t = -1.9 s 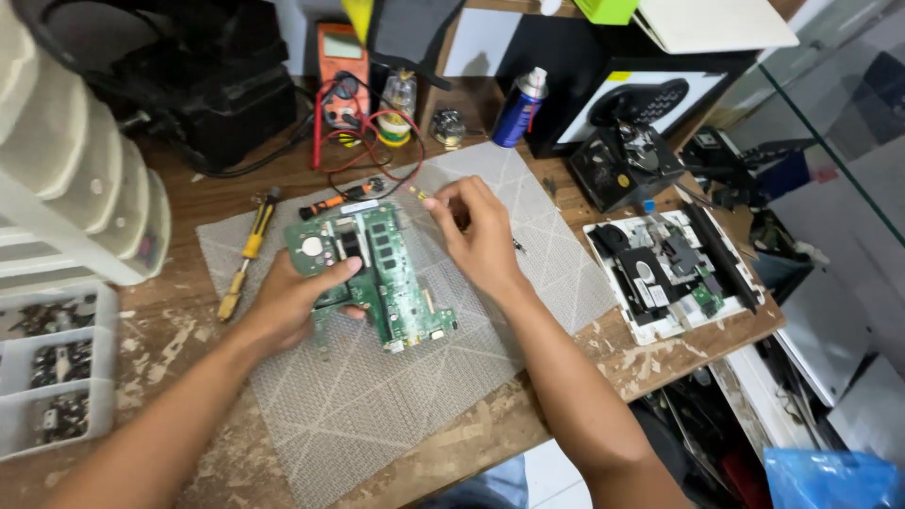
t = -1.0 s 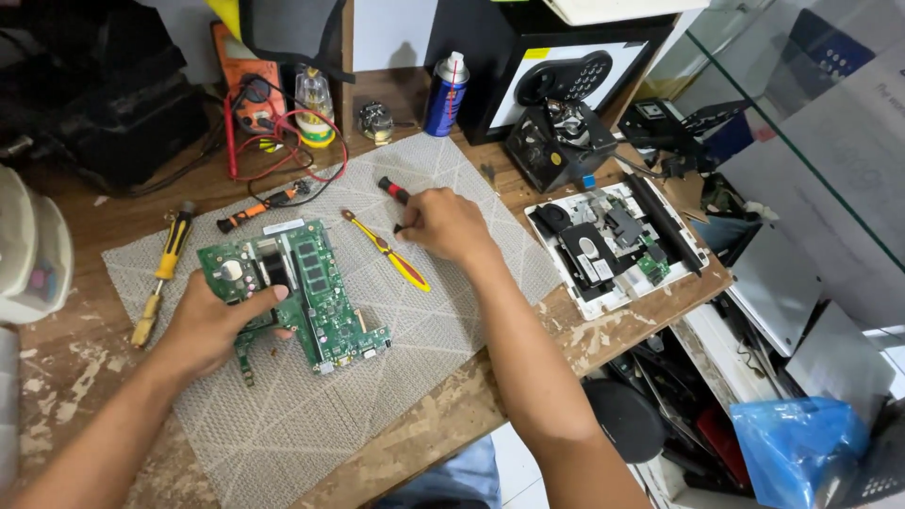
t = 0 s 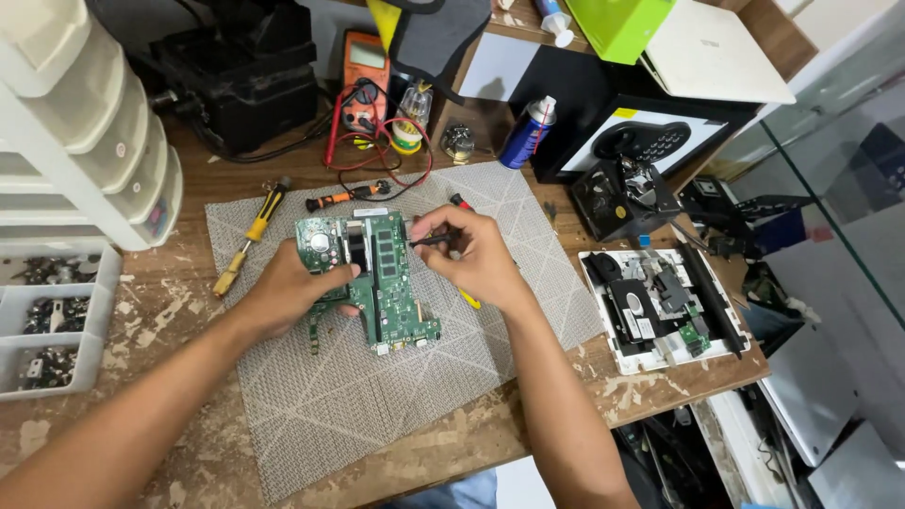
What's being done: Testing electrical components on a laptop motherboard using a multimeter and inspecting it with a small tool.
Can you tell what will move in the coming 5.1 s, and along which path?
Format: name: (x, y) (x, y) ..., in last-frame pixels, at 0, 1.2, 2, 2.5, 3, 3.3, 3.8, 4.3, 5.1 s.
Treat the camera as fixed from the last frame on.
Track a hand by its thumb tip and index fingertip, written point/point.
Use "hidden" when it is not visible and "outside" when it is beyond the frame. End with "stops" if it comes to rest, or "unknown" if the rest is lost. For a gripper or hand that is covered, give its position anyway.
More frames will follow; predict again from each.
small flat black pry tool: (430, 240) (380, 261) (397, 242) (382, 249) (380, 257) (377, 268) (377, 268) (377, 267) (377, 257)
left hand: (363, 270)/(362, 254) (352, 271)/(364, 279) (347, 265)/(363, 270) (350, 267)/(366, 274) (346, 270)/(358, 279) (349, 271)/(360, 279) (352, 268)/(360, 276) (350, 268)/(362, 276) (340, 263)/(365, 237)
right hand: (414, 253)/(410, 231) (372, 268)/(363, 255) (389, 252)/(391, 233) (369, 253)/(367, 240) (366, 259)/(358, 249) (365, 273)/(355, 262) (363, 276)/(355, 266) (366, 276)/(356, 265) (372, 271)/(368, 251)

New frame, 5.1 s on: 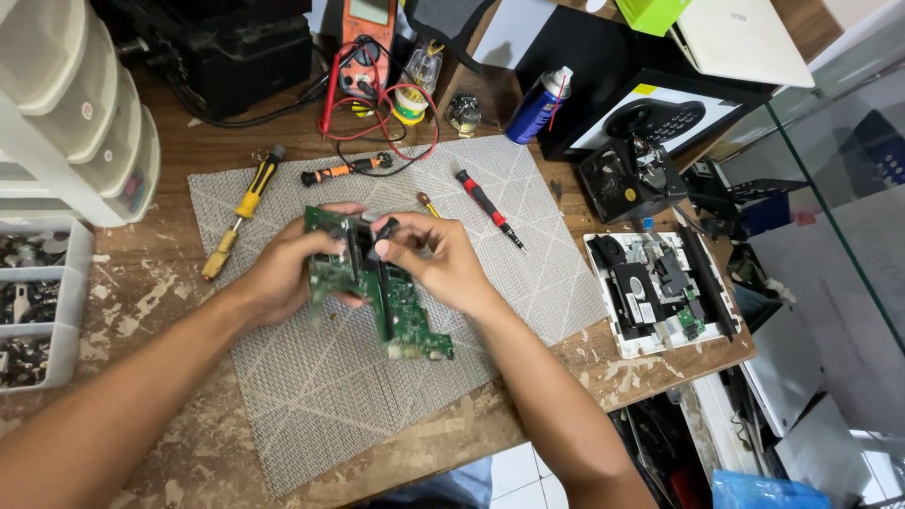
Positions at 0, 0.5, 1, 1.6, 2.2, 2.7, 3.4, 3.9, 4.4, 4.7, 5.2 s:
green laptop motherboard: (373, 280) (373, 283) (372, 284) (377, 282) (378, 280) (376, 275) (378, 271) (376, 278) (373, 246) (371, 262) (376, 295)
small flat black pry tool: (383, 239) (375, 241) (376, 238) (379, 240) (401, 219) (400, 222) (402, 235) (404, 225) (479, 208) (440, 257) (440, 257)
left hand: (343, 245)/(367, 216) (337, 239)/(350, 213) (331, 240)/(348, 216) (348, 242)/(364, 208) (350, 245)/(370, 211) (350, 236)/(374, 203) (359, 233)/(385, 208) (358, 241)/(384, 210) (330, 225)/(335, 239) (315, 213)/(339, 242) (308, 230)/(341, 240)
right hand: (377, 254)/(373, 232) (374, 229)/(367, 224) (372, 230)/(366, 225) (372, 235)/(364, 219) (405, 213)/(398, 201) (398, 224)/(386, 214) (388, 240)/(386, 231) (402, 229)/(396, 221) (459, 205)/(442, 192) (443, 193)/(430, 189) (411, 237)/(413, 235)

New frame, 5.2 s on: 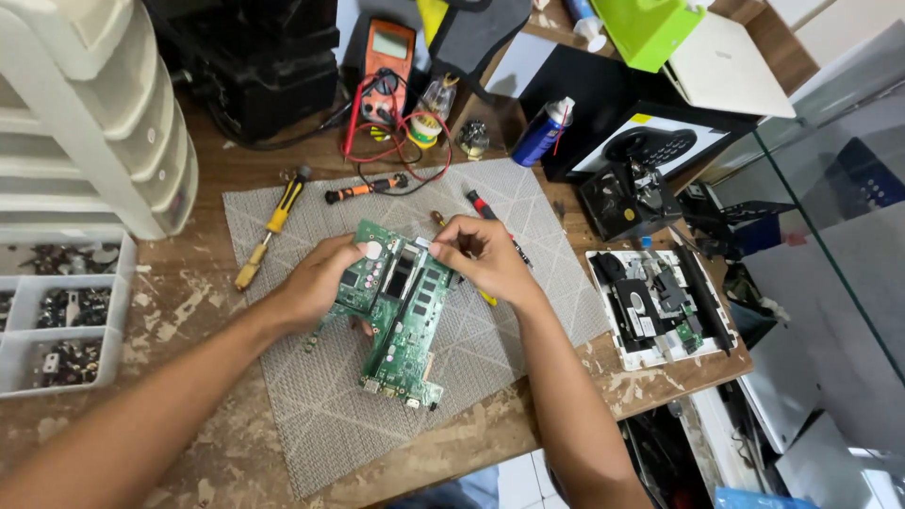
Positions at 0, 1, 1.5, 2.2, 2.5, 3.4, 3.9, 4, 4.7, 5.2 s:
green laptop motherboard: (393, 305) (404, 301) (402, 297) (394, 292) (387, 288) (388, 295) (388, 292) (391, 291) (389, 286) (395, 277)
yellow and red toothbrush: (478, 286) (478, 286) (478, 286) (478, 286) (467, 257) (432, 245) (463, 232) (461, 234) (447, 246) (441, 229)
left hand: (332, 243)/(361, 253) (367, 259)/(403, 258) (365, 258)/(396, 249) (380, 259)/(383, 252) (355, 237)/(352, 253) (339, 217)/(361, 251) (355, 230)/(371, 253) (380, 240)/(380, 255) (370, 226)/(369, 247) (371, 219)/(374, 233)
right hand: (429, 250)/(431, 248) (431, 241)/(433, 238) (431, 240)/(433, 235) (466, 203)/(450, 213) (459, 261)/(462, 237) (414, 249)/(415, 247) (448, 230)/(451, 229) (451, 235)/(451, 234) (433, 248)/(439, 248) (429, 230)/(436, 231)

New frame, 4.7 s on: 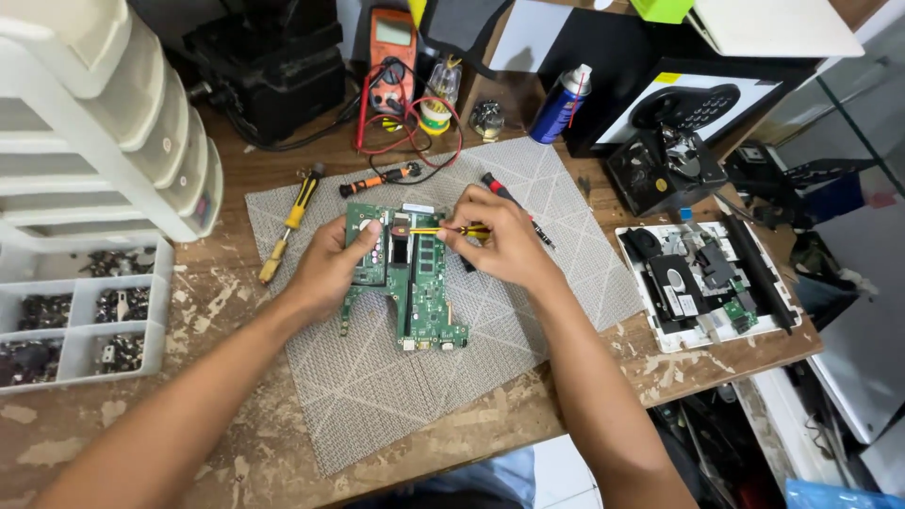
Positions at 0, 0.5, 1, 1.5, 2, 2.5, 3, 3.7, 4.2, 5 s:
yellow and red toothbrush: (452, 230) (443, 213) (454, 232) (452, 249) (452, 234) (488, 216) (491, 209) (494, 209) (492, 215) (480, 218)
left hand: (378, 216)/(381, 236) (379, 209)/(384, 223) (390, 217)/(389, 234) (394, 225)/(387, 239) (391, 222)/(383, 239) (398, 250)/(386, 224) (391, 256)/(378, 226) (399, 255)/(380, 230) (396, 252)/(375, 228) (399, 259)/(382, 232)
right hand: (443, 234)/(450, 233) (439, 216)/(446, 217) (436, 231)/(450, 231) (432, 254)/(451, 252) (438, 233)/(448, 237) (464, 207)/(484, 215) (472, 200)/(494, 208) (476, 198)/(493, 228) (464, 206)/(493, 234) (462, 209)/(481, 238)

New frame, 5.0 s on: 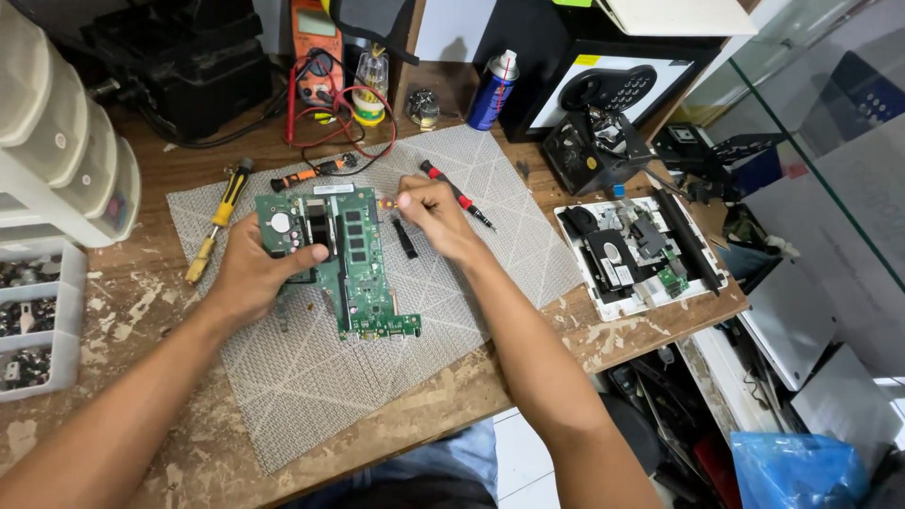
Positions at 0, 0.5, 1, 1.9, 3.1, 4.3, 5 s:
green laptop motherboard: (334, 260) (335, 261) (328, 253) (321, 239) (298, 212) (335, 251) (336, 253)
yellow and red toothbrush: (413, 204) (408, 208) (422, 198) (391, 196) (370, 221) (399, 194) (411, 202)
left hand: (331, 249)/(312, 223) (333, 246)/(316, 222) (323, 238)/(306, 215) (308, 226)/(290, 208) (267, 215)/(245, 209) (317, 240)/(312, 225) (321, 242)/(315, 229)
right hand: (396, 197)/(420, 225) (400, 201)/(415, 233) (404, 195)/(432, 219) (384, 195)/(386, 202) (366, 222)/(383, 233) (391, 190)/(394, 196) (398, 203)/(404, 208)

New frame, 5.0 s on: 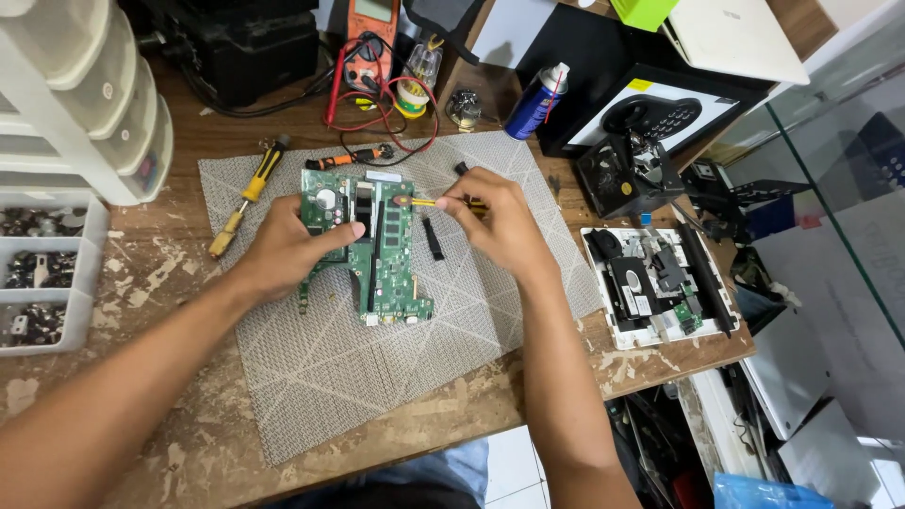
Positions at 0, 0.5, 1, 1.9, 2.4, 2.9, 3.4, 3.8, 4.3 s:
yellow and red toothbrush: (451, 204) (445, 200) (433, 207) (441, 211) (446, 213) (438, 220) (437, 218) (432, 220) (426, 229)
right hand: (438, 203)/(443, 209) (431, 196)/(439, 204) (416, 205)/(432, 213) (422, 210)/(445, 214) (427, 216)/(447, 221) (416, 223)/(440, 223) (418, 223)/(445, 224) (411, 222)/(435, 225) (404, 235)/(432, 233)

